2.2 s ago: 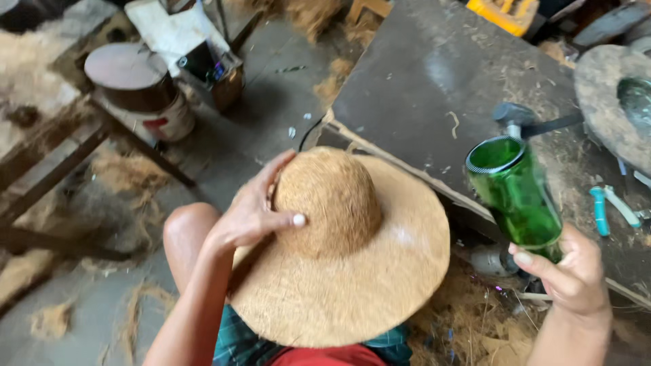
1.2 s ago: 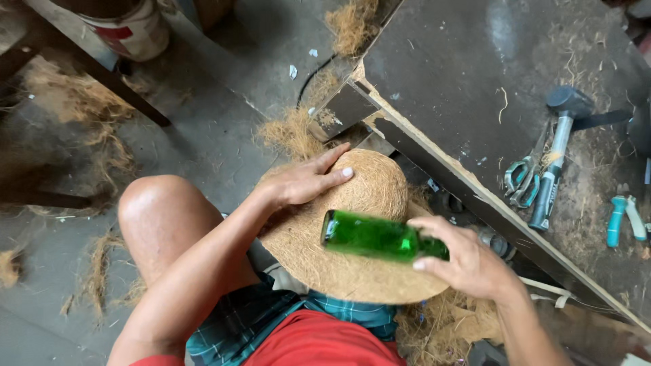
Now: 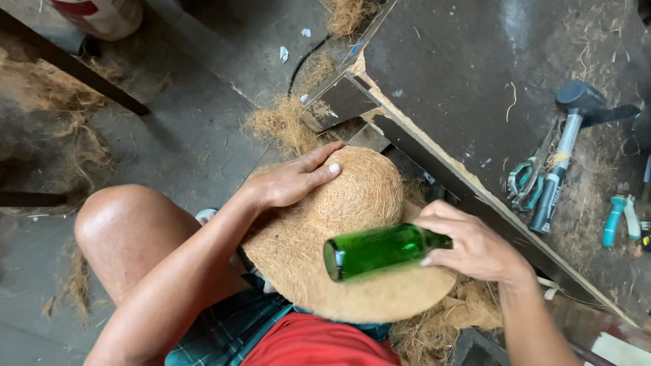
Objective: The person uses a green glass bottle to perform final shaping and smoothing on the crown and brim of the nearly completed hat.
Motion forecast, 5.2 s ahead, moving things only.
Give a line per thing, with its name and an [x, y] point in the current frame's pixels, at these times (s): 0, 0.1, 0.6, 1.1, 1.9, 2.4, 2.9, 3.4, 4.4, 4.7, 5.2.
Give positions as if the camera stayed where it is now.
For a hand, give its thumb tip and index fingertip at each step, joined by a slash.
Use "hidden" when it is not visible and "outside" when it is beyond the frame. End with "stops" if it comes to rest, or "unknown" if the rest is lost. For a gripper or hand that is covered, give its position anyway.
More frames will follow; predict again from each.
green glass bottle: [384, 251] [382, 244] [383, 258] [412, 189] [411, 235] [420, 197] [412, 176] [387, 241] [398, 209] [431, 185] [429, 178]
left hand: [344, 163]/[340, 142] [346, 163]/[342, 142] [336, 175]/[336, 140] [344, 176]/[343, 144] [350, 175]/[332, 144] [332, 190]/[334, 149] [346, 219]/[338, 146] [337, 203]/[338, 152] [338, 189]/[342, 153] [339, 210]/[343, 161] [344, 214]/[346, 152]
right hand: [418, 263]/[403, 224] [412, 255]/[396, 214] [424, 278]/[414, 246] [463, 233]/[444, 232] [436, 266]/[428, 229] [450, 248]/[445, 216] [464, 194]/[427, 203] [423, 265]/[415, 226] [456, 233]/[435, 225] [467, 235]/[448, 210] [467, 218]/[473, 239]

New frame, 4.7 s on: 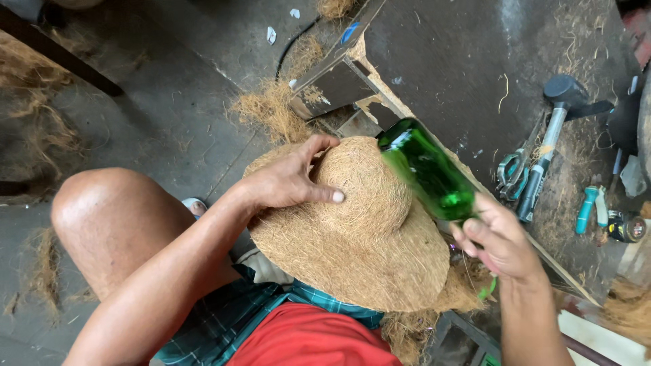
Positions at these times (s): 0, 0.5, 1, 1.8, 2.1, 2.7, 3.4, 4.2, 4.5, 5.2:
wide-brimmed coconut fiber hat: [354, 216] [352, 218] [360, 210] [360, 219] [365, 218] [365, 218] [383, 235] [480, 29] [470, 31] [463, 29]
green glass bottle: [429, 175] [426, 168] [385, 246] [411, 195] [411, 197] [400, 213] [556, 237] [510, 129] [469, 118] [420, 118]
left hand: [339, 200]/[341, 150] [344, 204]/[343, 140] [325, 185]/[336, 141] [308, 239]/[309, 235] [296, 213]/[298, 211] [329, 173]/[337, 122] [407, 231]/[421, 142] outside [397, 61]/[419, 37] [382, 73]/[410, 56]
right hand: [465, 225]/[445, 201] [463, 209]/[468, 229] [425, 266]/[431, 236] [448, 241]/[438, 225] [446, 242]/[435, 222] [434, 255]/[427, 231] [543, 292]/[534, 252] [512, 168]/[531, 150] [445, 179]/[471, 143] [421, 179]/[406, 153]

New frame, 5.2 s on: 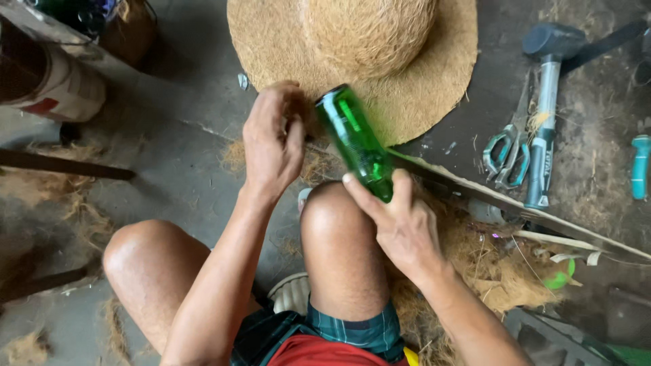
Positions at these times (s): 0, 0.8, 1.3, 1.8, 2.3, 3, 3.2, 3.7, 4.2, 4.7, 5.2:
wide-brimmed coconut fiber hat: [354, 46] [355, 35] [355, 35] [358, 35] [362, 24] [362, 24] [362, 24] [375, 9] [380, 15] [347, 196] [304, 260]
green glass bottle: [356, 140] [383, 125] [342, 103] [368, 118] [358, 119] [372, 125] [466, 130] [442, 123] [517, 143] [445, 253] [380, 262]
left hand: [289, 116]/[305, 93] [264, 114]/[251, 92] [279, 126]/[263, 114] [292, 104]/[288, 112] [270, 68]/[268, 59] [203, 92]/[190, 70] [217, 97]/[231, 98] [404, 32]/outside [415, 34]/outside [308, 195]/[305, 54] [268, 306]/[271, 178]
right hand: [381, 200]/[347, 181] [395, 184]/[421, 125] [375, 145]/[372, 108] [402, 168]/[407, 128] [404, 149]/[394, 170] [426, 158]/[391, 162] [508, 185]/[439, 185] [464, 163]/[445, 170] [489, 199]/[482, 180] [493, 283]/[502, 226] [442, 285]/[409, 248]

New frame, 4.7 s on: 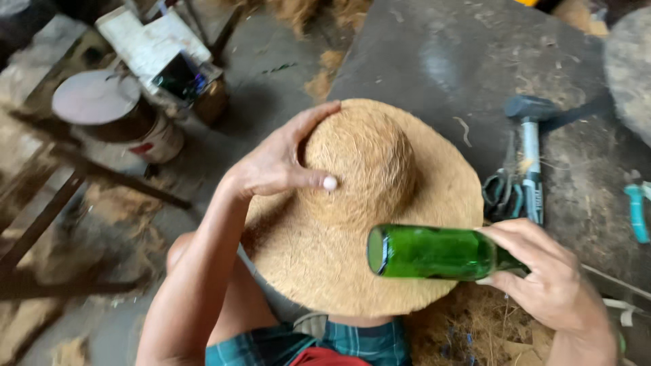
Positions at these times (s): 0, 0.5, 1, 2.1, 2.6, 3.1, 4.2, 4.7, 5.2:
wide-brimmed coconut fiber hat: [361, 198] [327, 247] [331, 266] [327, 275] [329, 267] [322, 269] [324, 264] [328, 265] [331, 267]
green glass bottle: [439, 253] [386, 255] [411, 239] [349, 297] [379, 223] [350, 223] [369, 200] [367, 285] [376, 189]
left hand: [334, 185]/[337, 105] [300, 269]/[310, 181] [308, 314]/[305, 225] [275, 240]/[297, 214] [285, 223]/[298, 199] [281, 208]/[302, 193] [289, 237]/[308, 193] [293, 238]/[311, 197] [301, 252]/[310, 196]
right hand: [481, 280]/[482, 228] [434, 270]/[409, 245] [429, 288]/[418, 252] [391, 306]/[365, 266] [407, 272]/[416, 261] [391, 225]/[384, 240] [411, 209]/[396, 223] [399, 268]/[375, 249] [418, 199]/[404, 224]

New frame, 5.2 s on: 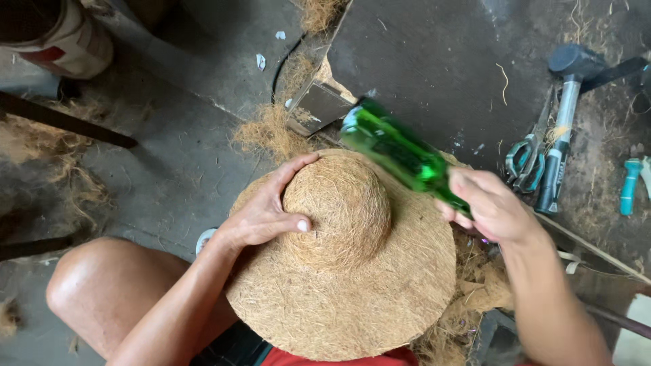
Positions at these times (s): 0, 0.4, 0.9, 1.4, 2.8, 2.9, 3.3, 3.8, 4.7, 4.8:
green glass bottle: [402, 153] [399, 176] [383, 198] [387, 200] [452, 146] [460, 156] [475, 159] [426, 247] [401, 192] [395, 188]
left hand: [313, 234]/[316, 155] [320, 240]/[309, 167] [327, 223]/[317, 160] [325, 225]/[317, 161] [337, 235]/[320, 158] [336, 235]/[320, 160] [324, 238]/[312, 156] [313, 237]/[310, 152] [327, 234]/[323, 158] [327, 234]/[323, 157]
right hand: [456, 171]/[431, 198] [456, 218]/[441, 194] [426, 256]/[424, 210] [434, 257]/[438, 198] [472, 205]/[477, 164] [481, 212]/[487, 172] [486, 219]/[490, 178] [463, 322]/[463, 265] [431, 261]/[447, 192] [428, 249]/[442, 185]

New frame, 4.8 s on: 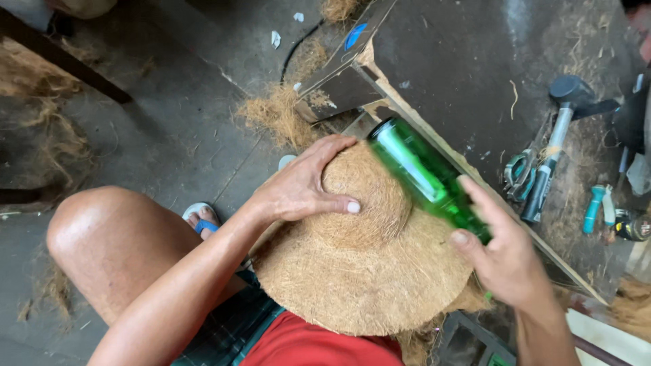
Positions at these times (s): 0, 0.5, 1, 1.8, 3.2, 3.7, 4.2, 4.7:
green glass bottle: [422, 175] [412, 173] [381, 191] [436, 171] [409, 189] [383, 266] [406, 186] [397, 153]
left hand: [359, 209]/[355, 137] [359, 209]/[354, 138] [341, 218]/[352, 130] [354, 176]/[341, 125] [326, 139]/[350, 134] [330, 136]/[354, 135] [333, 133]/[358, 132] [339, 134]/[360, 137]
right hand: [451, 233]/[465, 178] [448, 228]/[458, 175] [423, 250]/[419, 224] [444, 248]/[460, 181] [431, 244]/[451, 180] [437, 278]/[423, 239] [464, 229]/[436, 195] [463, 179]/[437, 191]

